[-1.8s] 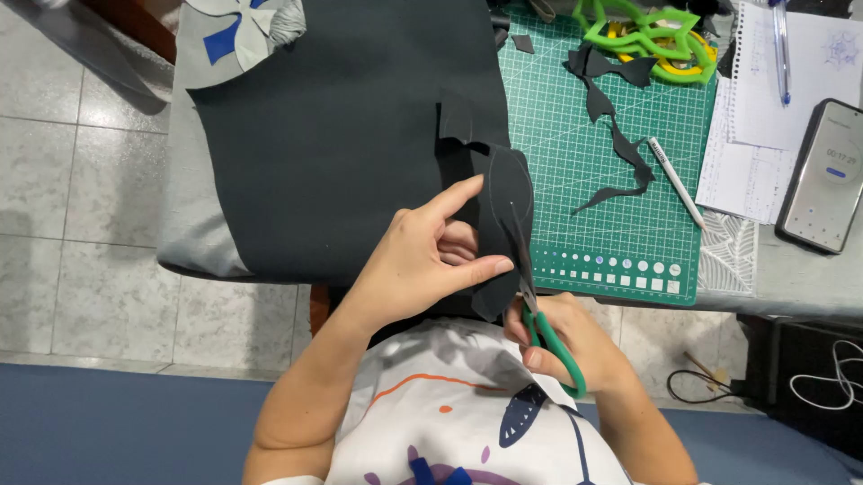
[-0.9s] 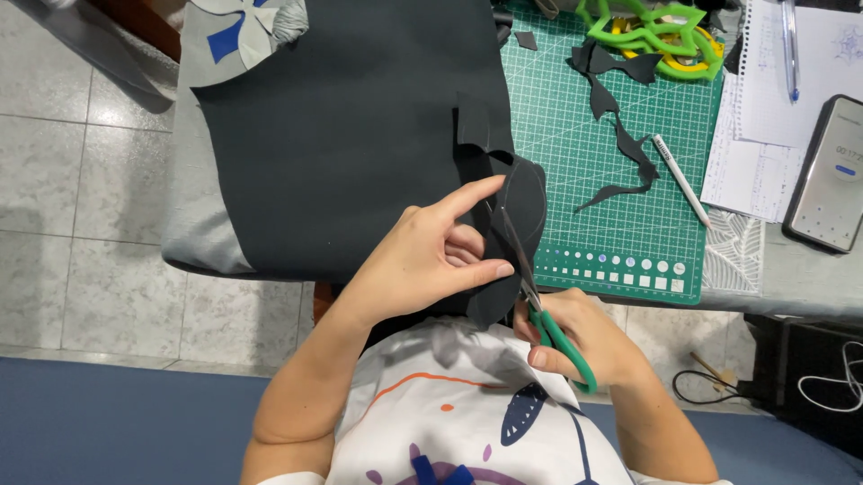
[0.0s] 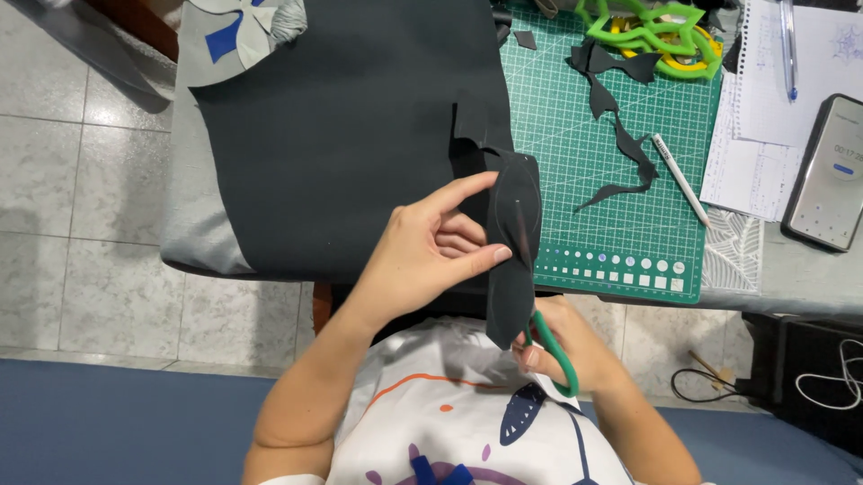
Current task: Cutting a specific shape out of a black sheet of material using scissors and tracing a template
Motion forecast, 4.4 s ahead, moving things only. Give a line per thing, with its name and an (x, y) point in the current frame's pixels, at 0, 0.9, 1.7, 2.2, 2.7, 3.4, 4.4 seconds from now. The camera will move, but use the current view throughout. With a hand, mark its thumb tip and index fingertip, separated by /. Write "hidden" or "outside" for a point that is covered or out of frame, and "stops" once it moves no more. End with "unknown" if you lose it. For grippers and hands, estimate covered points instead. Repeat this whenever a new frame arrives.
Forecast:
green-handled scissors: (535, 310) (536, 317) (544, 312) (545, 305) (541, 295) (542, 291) (544, 298)
left hand: (500, 254)/(495, 181) (506, 263)/(495, 189) (520, 243)/(500, 166) (523, 251)/(490, 172) (520, 250)/(476, 173) (521, 253)/(476, 174) (518, 250)/(489, 174)
right hand: (512, 355)/(523, 349) (499, 343)/(507, 351) (510, 341)/(505, 354) (512, 344)/(512, 333) (522, 350)/(512, 332) (499, 307)/(515, 329) (528, 341)/(515, 356)

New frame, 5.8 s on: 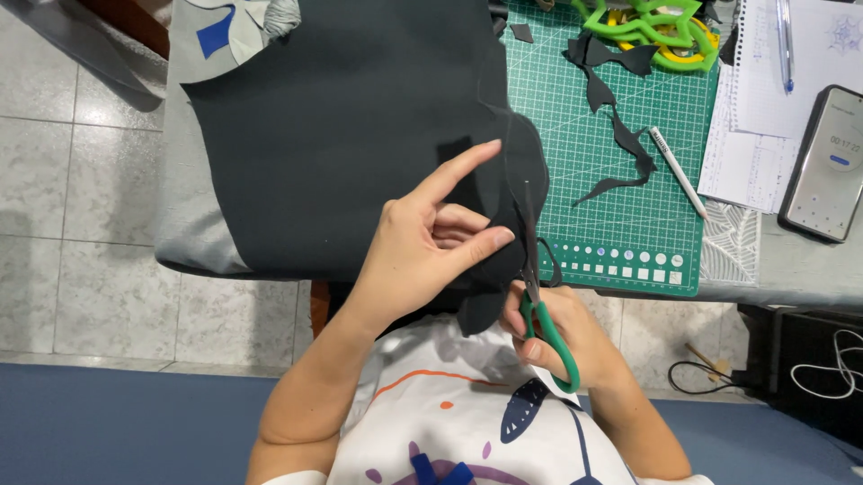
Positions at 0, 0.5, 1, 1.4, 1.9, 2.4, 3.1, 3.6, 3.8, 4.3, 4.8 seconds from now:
green-handled scissors: (533, 292) (532, 291) (524, 290) (522, 287) (525, 287) (525, 291) (525, 296) (522, 294) (524, 295) (517, 287) (518, 280)
black wavy strip of material: (510, 222) (508, 226) (498, 233) (492, 255) (490, 262) (503, 256) (511, 250) (505, 247) (505, 248) (511, 239) (485, 255)
left hand: (507, 236)/(495, 147) (506, 243)/(501, 150) (492, 232)/(492, 235) (491, 238)/(496, 238) (491, 238)/(497, 238) (497, 236)/(502, 232) (500, 252)/(495, 232) (499, 250)/(498, 246) (499, 250)/(498, 246) (501, 250)/(502, 246) (481, 242)/(483, 242)
right hand: (527, 344)/(524, 336) (523, 341)/(524, 335) (506, 348)/(517, 337) (511, 343)/(525, 333) (506, 343)/(529, 341) (507, 345)/(517, 339) (489, 339)/(483, 328) (493, 339)/(475, 323) (491, 332)/(482, 323) (500, 342)/(497, 326) (514, 336)/(512, 326)

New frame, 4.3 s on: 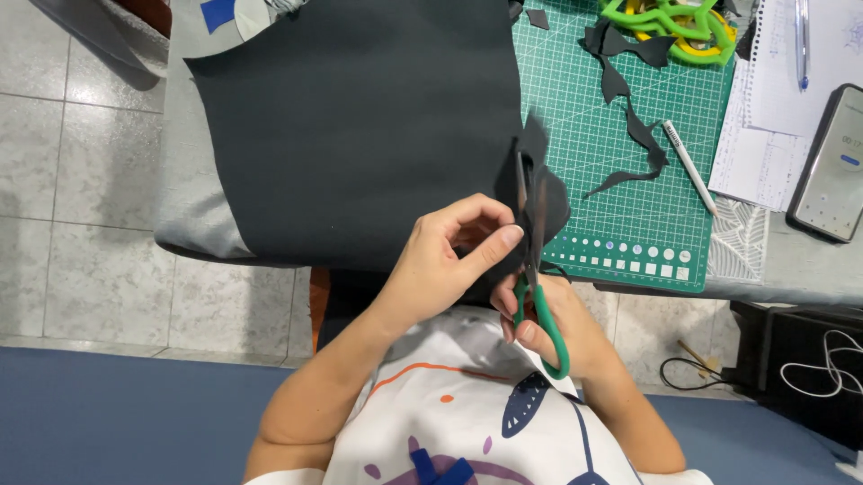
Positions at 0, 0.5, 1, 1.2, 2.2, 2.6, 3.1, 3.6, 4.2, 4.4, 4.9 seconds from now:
green-handled scissors: (531, 276) (534, 269) (526, 268) (524, 267) (501, 239) (623, 202) (648, 206) (655, 204) (576, 295) (574, 281) (576, 277)
black wavy strip of material: (529, 226) (503, 242) (493, 240) (492, 240) (470, 244) (530, 218) (563, 145) (567, 171) (573, 167) (580, 141) (591, 145)
left hand: (519, 238)/(519, 233) (499, 228)/(500, 229) (491, 232)/(493, 230) (489, 232)/(494, 230) (480, 291)/(472, 216) (554, 232)/(545, 160) (556, 218)/(548, 217) (565, 222)/(552, 221) (580, 209)/(562, 216) (576, 210)/(566, 217) (582, 226)/(570, 232)
right hand: (515, 331)/(509, 316) (531, 325)/(525, 316) (518, 330)/(527, 313) (514, 333)/(524, 312) (469, 281)/(475, 269) (553, 238)/(560, 236) (571, 228)/(575, 225) (579, 221)/(579, 221) (561, 346)/(542, 328) (541, 342)/(535, 305) (541, 337)/(535, 301)

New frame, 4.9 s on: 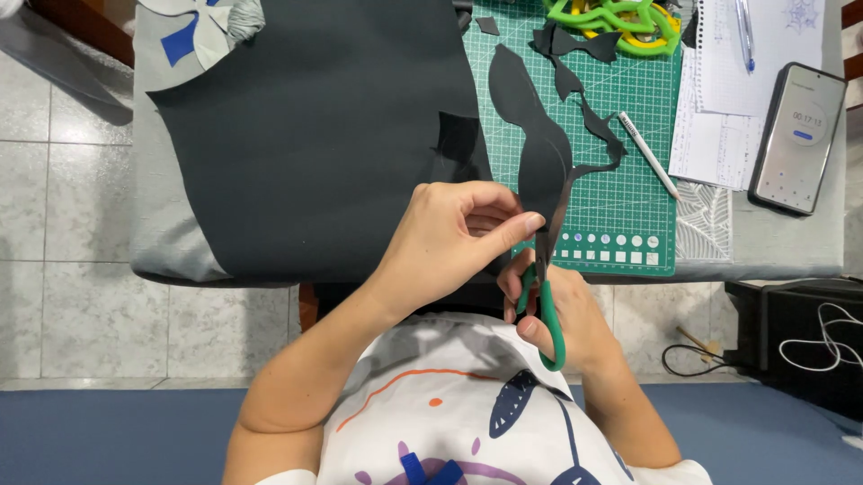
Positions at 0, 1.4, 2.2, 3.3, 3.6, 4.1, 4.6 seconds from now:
green-handled scissors: (543, 269) (553, 273) (552, 274) (563, 277) stops
black wavy strip of material: (537, 141) (523, 145) (523, 141) (541, 158) (544, 156) (546, 152) (549, 160)
left hand: (536, 219)/(527, 226) (546, 228)/(513, 148) (544, 221)/(510, 145) (555, 220)/(535, 140) (557, 225)/(526, 152) (549, 213)/(521, 128) (550, 226)/(524, 129)
right hand: (511, 330)/(510, 297) (542, 332)/(521, 311) (533, 321)/(523, 317) (548, 327)/(534, 317) (553, 323)/(541, 315) stops

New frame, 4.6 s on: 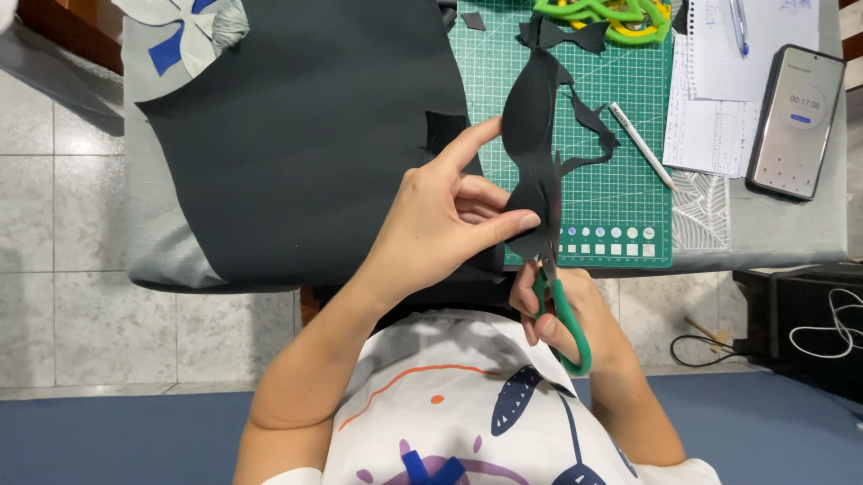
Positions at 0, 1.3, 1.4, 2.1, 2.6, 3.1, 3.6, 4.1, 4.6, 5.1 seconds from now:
black wavy strip of material: (533, 155) (553, 183) (553, 186) (555, 195) (551, 200) (553, 202) (550, 206) (543, 204) (549, 208) (548, 215)
left hand: (535, 221)/(507, 124) (535, 219)/(520, 205) (534, 212)/(527, 217) (530, 224)/(534, 222) (531, 205)/(531, 203) (540, 212)/(538, 209) (541, 218)/(538, 215) (540, 197)/(536, 195) (543, 207)/(535, 219) (540, 210)/(534, 216)
right hand: (540, 321)/(532, 316) (531, 323)/(539, 319) (532, 320)/(538, 317) (527, 326)/(541, 313) (524, 322)/(543, 316) (522, 317)/(517, 309) (517, 313)/(516, 306) (510, 310)/(519, 311) (531, 327)/(509, 302) (532, 314)/(514, 303)

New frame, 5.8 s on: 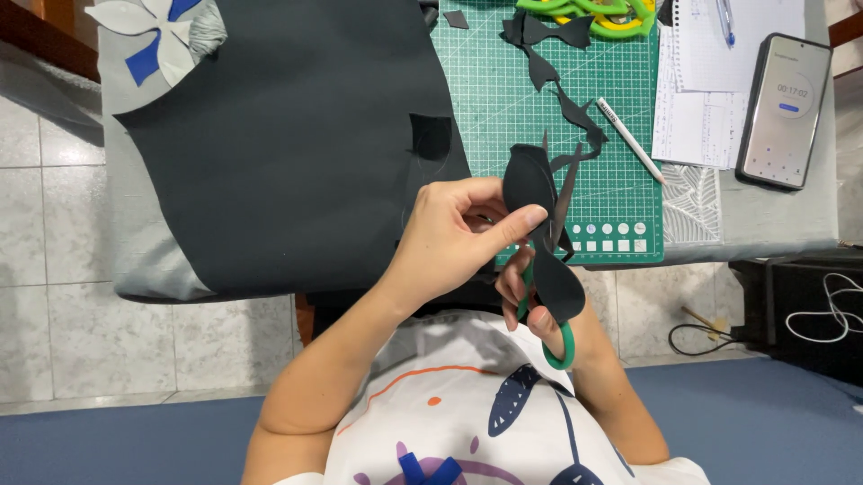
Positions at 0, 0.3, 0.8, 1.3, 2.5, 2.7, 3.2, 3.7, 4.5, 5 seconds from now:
green-handled scissors: (547, 256) (550, 257) (550, 260) (549, 260) (553, 265) (555, 264) (557, 263) (560, 263) (551, 255) (575, 238)
black wavy strip of material: (538, 226) (535, 227) (537, 243) (533, 242) (527, 258) (522, 258) (523, 268) (525, 267) (533, 256) (526, 226)
left hand: (533, 214)/(527, 218) (536, 214)/(532, 215) (543, 221)/(537, 222) (543, 213)/(538, 215) (539, 222)/(539, 225) (538, 223)/(539, 223) (545, 233)/(550, 238) (543, 229)/(547, 234) (547, 216)/(549, 221) (545, 183)/(548, 177)
right hand: (534, 315)/(510, 293) (527, 311)/(522, 306) (539, 320)/(518, 300) (529, 316)/(529, 314) (534, 330)/(526, 304) (532, 333)/(535, 318) (532, 335)/(546, 303) (540, 324)/(547, 307) (522, 303)/(518, 303) (547, 280)/(537, 268)

